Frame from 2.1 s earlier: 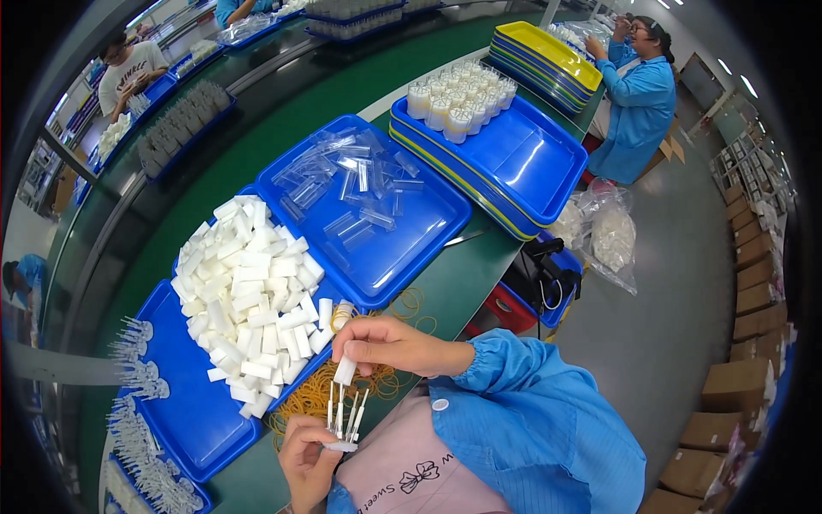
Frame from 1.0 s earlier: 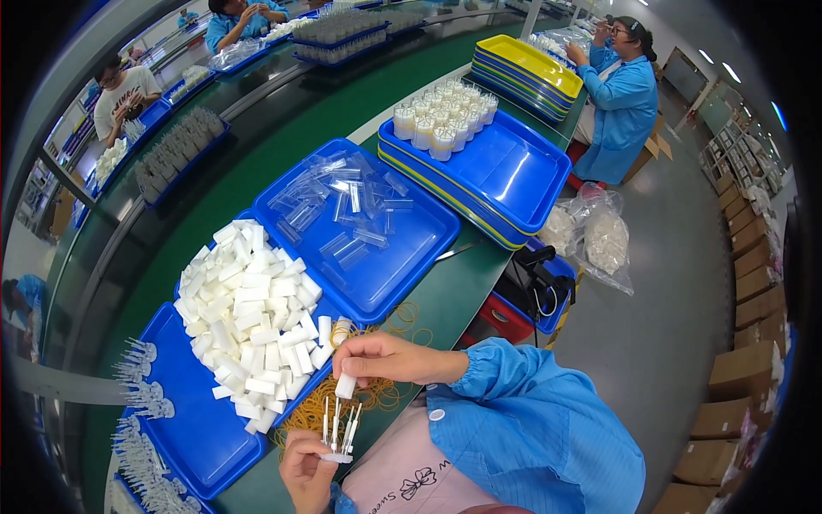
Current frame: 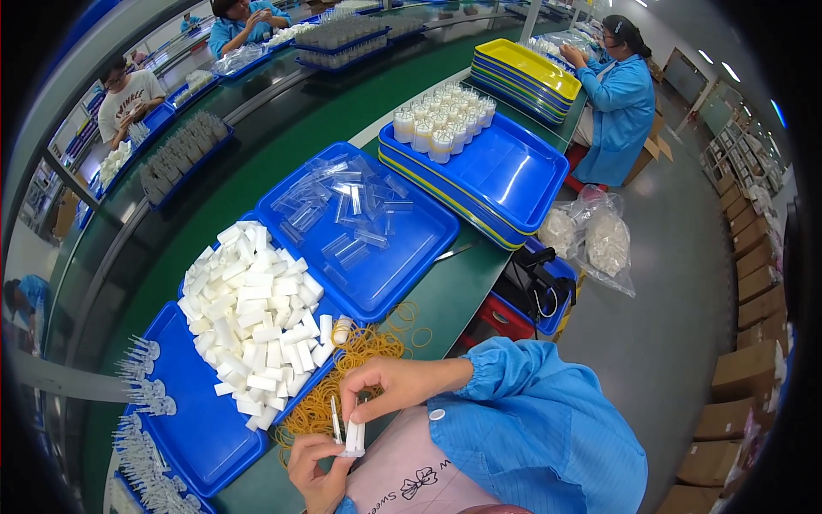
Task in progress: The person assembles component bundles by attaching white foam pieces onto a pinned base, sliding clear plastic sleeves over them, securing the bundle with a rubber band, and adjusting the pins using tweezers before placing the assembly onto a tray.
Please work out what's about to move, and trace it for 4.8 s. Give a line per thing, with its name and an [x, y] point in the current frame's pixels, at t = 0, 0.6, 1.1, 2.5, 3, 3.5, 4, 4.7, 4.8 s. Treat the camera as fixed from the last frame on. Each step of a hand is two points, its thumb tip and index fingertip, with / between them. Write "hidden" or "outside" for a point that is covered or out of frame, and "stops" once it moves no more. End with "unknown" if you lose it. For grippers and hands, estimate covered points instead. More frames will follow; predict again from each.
white plastic pinned base: [349, 452] [326, 452] [326, 453] [329, 452] [339, 447] [346, 436] [340, 428] [324, 424] [331, 424]
white foam piece: [355, 436] [323, 429] [324, 428] [334, 430] [350, 424] [356, 411] [353, 402] [341, 403] [347, 405]
white foam piece: hidden hidden [280, 303] [312, 391] [337, 410] [347, 406] [342, 403] [328, 399] [339, 401]
left hand: [349, 452]/[336, 447] [325, 456]/[310, 451] [330, 455]/[314, 449] [332, 452]/[323, 449] [344, 452]/[343, 446] [353, 438]/[315, 418] [342, 432]/[325, 415] [326, 429]/[300, 401] [332, 428]/[308, 400]
right hand: [358, 422]/[347, 419] [305, 313]/[282, 311] [299, 312]/[279, 304] [310, 375]/[285, 371] [344, 404]/[328, 397] [361, 397]/[343, 388] [347, 384]/[341, 381] [341, 387]/[332, 379] [348, 391]/[338, 385]

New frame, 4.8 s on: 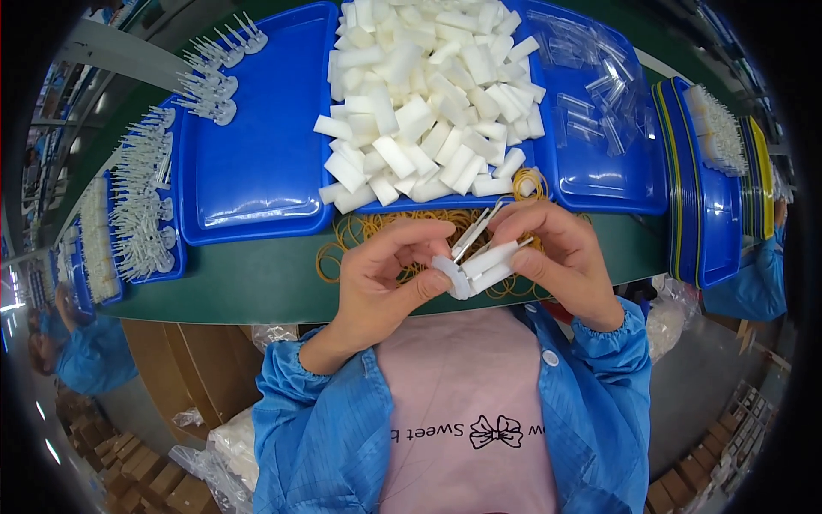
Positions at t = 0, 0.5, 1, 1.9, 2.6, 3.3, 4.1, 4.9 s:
white plastic pinned base: [451, 276] [442, 277] [427, 263] [432, 263] [445, 261] [446, 276] [461, 305] [443, 270]
white foam piece: [495, 272] [479, 282] [465, 242] [471, 233] [491, 229] [478, 257] [489, 301] [479, 244]
white foam piece: [488, 260] [475, 269] [452, 229] [455, 224] [474, 221] [460, 240] [481, 256] [448, 231]
white foam piece: hidden hidden [472, 51] [482, 151] [516, 118] [522, 212] [492, 287] [466, 237]
left hand: [448, 282]/[447, 225] [441, 284]/[439, 237] [420, 268]/[421, 239] [419, 265]/[419, 240] [432, 267]/[432, 239] [422, 300]/[460, 287] [458, 300]/[466, 270] [432, 268]/[443, 250]
right hand: [512, 260]/[504, 241] [502, 268]/[505, 249] [482, 67]/[472, 35] [491, 160]/[469, 131] [534, 117]/[505, 82] [547, 195]/[519, 156] [511, 288]/[510, 270] [523, 106]/[514, 88]

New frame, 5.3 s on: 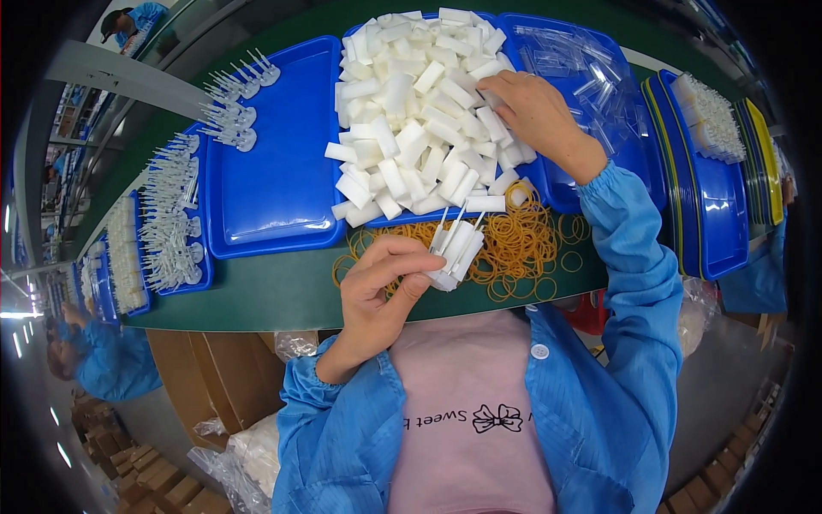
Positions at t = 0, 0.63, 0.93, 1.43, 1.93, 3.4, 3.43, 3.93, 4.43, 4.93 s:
white plastic pinned base: [439, 278] [456, 285] [457, 285] [456, 279] [457, 285] [460, 312] [460, 312] [464, 312] [465, 301] [474, 296]
white foam piece: [469, 253] [482, 260] [479, 257] [478, 253] [482, 263] [486, 284] [486, 285] [494, 290] [496, 282] [506, 284]
white foam piece: [442, 242] [449, 246] [447, 246] [446, 243] [451, 250] [454, 267] [454, 268] [458, 271] [460, 259] [469, 260]
white foam piece: [457, 247] [470, 253] [467, 252] [465, 248] [468, 256] [471, 276] [471, 277] [482, 285] hidden hidden
white foam piece: [492, 95] [501, 180] [493, 184] [495, 188] [495, 221] [489, 213] [488, 213] [483, 237] [479, 261] [482, 266]
left hand: [429, 277]/[437, 260] [435, 302]/[462, 282] [438, 302]/[464, 282] [440, 299]/[463, 277] [446, 305]/[469, 286] [444, 323]/[461, 323] [444, 323]/[460, 323] [453, 332]/[464, 330] [455, 326]/[467, 322] [466, 302]/[466, 263]
right hand: [501, 105]/[487, 89] [514, 159]/[494, 145] [504, 164]/[490, 152] [505, 165]/[492, 153] [505, 194]/[501, 199] [499, 214]/[488, 196] [500, 215]/[489, 197] [495, 224]/[476, 210] [496, 239]/[485, 228] [494, 266]/[486, 249]

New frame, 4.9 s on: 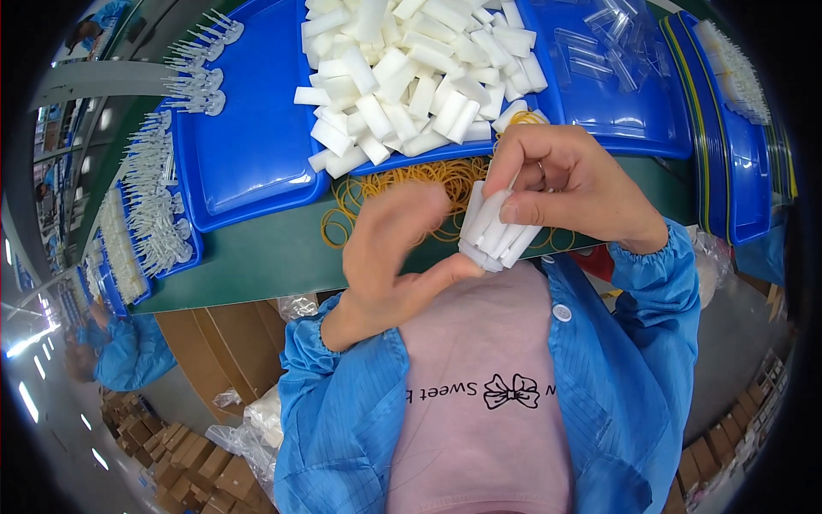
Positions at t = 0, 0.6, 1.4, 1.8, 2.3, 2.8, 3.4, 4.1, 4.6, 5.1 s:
white plastic pinned base: [480, 256] [465, 235] [469, 226] [467, 221] [463, 220] [464, 213] [447, 219] [452, 210] [441, 220] [444, 216]
white foam piece: [519, 240] [509, 210] [495, 194] [489, 188] [481, 184] [483, 176] [465, 188] hidden hidden hidden
white foam piece: [473, 211] [457, 188] [450, 182] [447, 178] [443, 174] [442, 170] [423, 183] hidden hidden hidden
white foam piece: [489, 218] [480, 194] [477, 190] [472, 185] [462, 182] [466, 176] [447, 188] [497, 206] [488, 218] [489, 216]
clear plastic sleeve: hidden hidden hidden hidden hidden hidden [594, 48] [644, 175] [591, 211] [562, 212]
left hand: [472, 259]/[469, 217] [461, 233]/[465, 151] [445, 199]/[457, 146] [442, 193]/[452, 144] [445, 196]/[452, 142] [443, 178]/[459, 142] [446, 211]/[450, 153] [483, 234]/[464, 154] [477, 248]/[465, 187] [474, 238]/[473, 189]
right hand: [504, 219]/[494, 197] [497, 267]/[491, 153] [484, 243]/[475, 148] [477, 232]/[479, 153] [477, 222]/[479, 159] [477, 220]/[470, 140] [615, 77]/[623, 44] [619, 167]/[619, 124] [574, 222]/[599, 189] [546, 223]/[573, 202]

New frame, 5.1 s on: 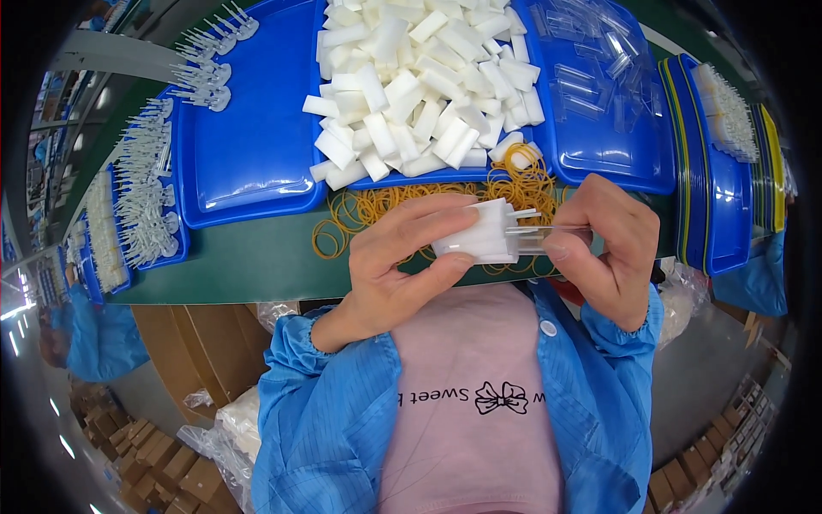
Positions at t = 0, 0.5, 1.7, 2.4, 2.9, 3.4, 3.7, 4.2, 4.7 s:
white plastic pinned base: [438, 236] [435, 232] [426, 215] [426, 223] [425, 213] [419, 219] [437, 220] [450, 232] [446, 235]
white foam piece: [480, 239] [478, 233] [475, 225] [464, 231] [468, 225] [462, 231] [484, 235] [497, 240] [494, 243]
clear plastic sleeve: [550, 240] [525, 237] [522, 219] [467, 231] [468, 225] [462, 231] [484, 235] [497, 240] [494, 243]
clear plastic sleeve: hidden hidden [581, 79] [581, 79] [581, 79] [604, 117] [614, 194] [603, 214] [601, 216]
left hand: [464, 259]/[468, 213] [464, 254]/[474, 219] [435, 240]/[418, 172] [438, 254]/[428, 187] [435, 244]/[425, 180] [429, 249]/[419, 185] [448, 252]/[440, 184] [465, 264]/[452, 194] [462, 267]/[447, 201]
right hand: [534, 250]/[560, 231] [519, 240]/[543, 225] [553, 223]/[567, 203] [506, 252]/[517, 229] [574, 100]/[575, 83] [593, 130]/[594, 118] [626, 202]/[637, 155] [607, 232]/[629, 187] [605, 229]/[632, 184]

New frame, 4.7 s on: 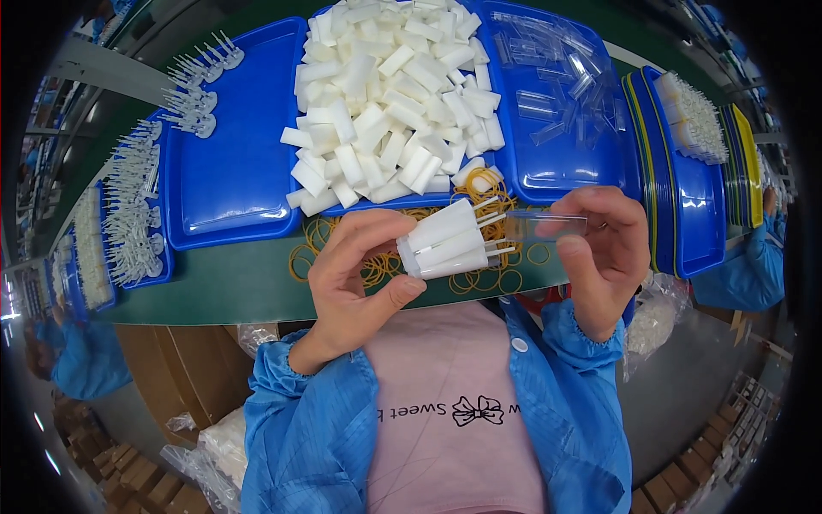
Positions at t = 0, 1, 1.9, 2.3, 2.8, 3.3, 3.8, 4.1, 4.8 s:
white plastic pinned base: [408, 254] [432, 272] [435, 277] [428, 249] [421, 224] [419, 226] [432, 238] [434, 232] [430, 244]
clear plastic sleeve: [546, 226] [542, 253] [535, 261] [528, 246] [513, 222] [499, 230] [471, 245] stops
clear plastic sleeve: [548, 132] [548, 132] [548, 132] [548, 132] [548, 132] [548, 132] [548, 132] [548, 132] [567, 193]
left hand: [425, 284]/[408, 223] [442, 297]/[467, 254] [445, 300]/[456, 247] [440, 282]/[432, 224] [434, 257]/[415, 195] [424, 247]/[419, 194] [441, 264]/[434, 210] [435, 248]/[433, 204] [439, 269]/[423, 215]
right hand: [558, 240]/[582, 195] [557, 270]/[576, 213] [549, 285]/[568, 223] [543, 269]/[562, 242] [531, 236]/[550, 208] [522, 242]/[545, 213] [491, 260]/[511, 236] [554, 173]/[557, 146] [569, 195]/[579, 165]

